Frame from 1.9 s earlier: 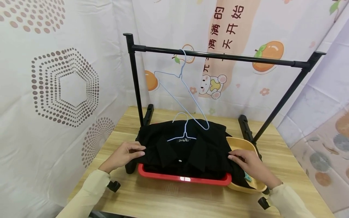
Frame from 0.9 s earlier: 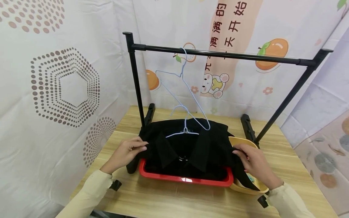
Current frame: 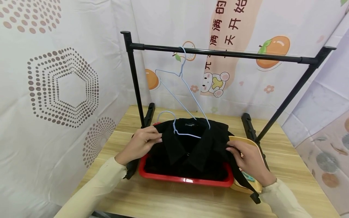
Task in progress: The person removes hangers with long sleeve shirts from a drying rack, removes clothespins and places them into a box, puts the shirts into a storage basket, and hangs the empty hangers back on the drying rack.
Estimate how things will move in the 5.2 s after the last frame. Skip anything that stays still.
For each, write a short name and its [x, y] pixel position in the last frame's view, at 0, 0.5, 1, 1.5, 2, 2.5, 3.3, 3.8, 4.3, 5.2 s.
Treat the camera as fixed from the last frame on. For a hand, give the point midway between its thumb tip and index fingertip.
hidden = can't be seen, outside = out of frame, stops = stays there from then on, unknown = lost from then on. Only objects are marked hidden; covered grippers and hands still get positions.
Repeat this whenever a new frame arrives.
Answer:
light blue wire hanger: [178, 134] [173, 136] [166, 135] [165, 135] [164, 135] [165, 135] [165, 133] [168, 135] stops
left hand: [161, 140] [161, 139] [151, 137] [151, 136] [152, 137] [153, 135] [152, 135] [155, 137] stops
right hand: [228, 149] [222, 151] [228, 146] [219, 144] [222, 144] unknown

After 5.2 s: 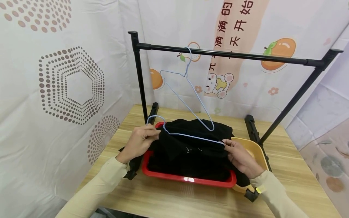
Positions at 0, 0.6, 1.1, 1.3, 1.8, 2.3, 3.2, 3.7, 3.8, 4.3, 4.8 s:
light blue wire hanger: [171, 135] [173, 135] [173, 135] [173, 135] [174, 136] [182, 137] [198, 133] [202, 132] [203, 132] [206, 133] [210, 134]
left hand: [159, 136] [160, 135] [160, 134] [160, 135] [160, 135] [158, 137] [152, 137] [151, 137] [150, 137] [152, 140] [151, 149]
right hand: [219, 146] [213, 150] [217, 147] [216, 147] [216, 146] [226, 145] [242, 144] [247, 143] [248, 143] [252, 143] [258, 144]

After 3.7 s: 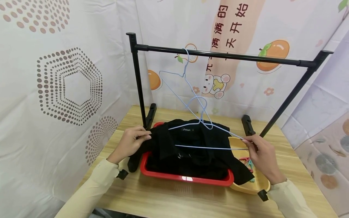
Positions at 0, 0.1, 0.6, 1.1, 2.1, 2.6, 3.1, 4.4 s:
light blue wire hanger: [200, 131] [201, 132] [203, 133] [208, 133] [213, 129] [218, 124] [231, 115] [279, 97]
left hand: [149, 137] [149, 137] [150, 140] [150, 149] [147, 148] [144, 154] stops
right hand: [244, 141] [244, 141] [249, 141] [254, 143] [261, 142] [265, 140] [276, 136] [315, 134]

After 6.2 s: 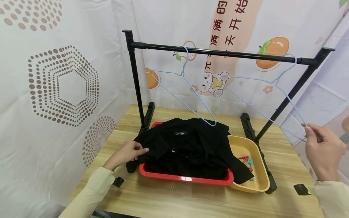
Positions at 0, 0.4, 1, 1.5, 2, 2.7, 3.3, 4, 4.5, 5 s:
left hand: [143, 154] [142, 154] [141, 145] [140, 145] [140, 152] [158, 135] [161, 166] [158, 156] [163, 127] [169, 128]
right hand: [312, 126] [307, 127] [274, 143] [236, 159] [233, 165] [220, 141] [204, 166] [210, 151] [219, 129] [221, 133]

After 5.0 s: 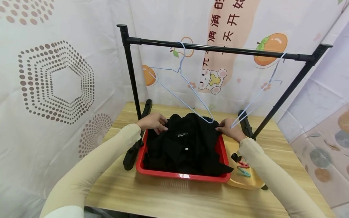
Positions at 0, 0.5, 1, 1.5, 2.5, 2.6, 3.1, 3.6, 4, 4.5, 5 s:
left hand: [166, 126] [162, 121] [148, 141] [145, 153] [152, 135] [152, 128] [162, 124] [161, 127] [161, 125] [148, 129] [138, 157]
right hand: [218, 130] [215, 122] [213, 145] [211, 171] [211, 148] [215, 141] [219, 137] [222, 135] [220, 131] [219, 134] [214, 167]

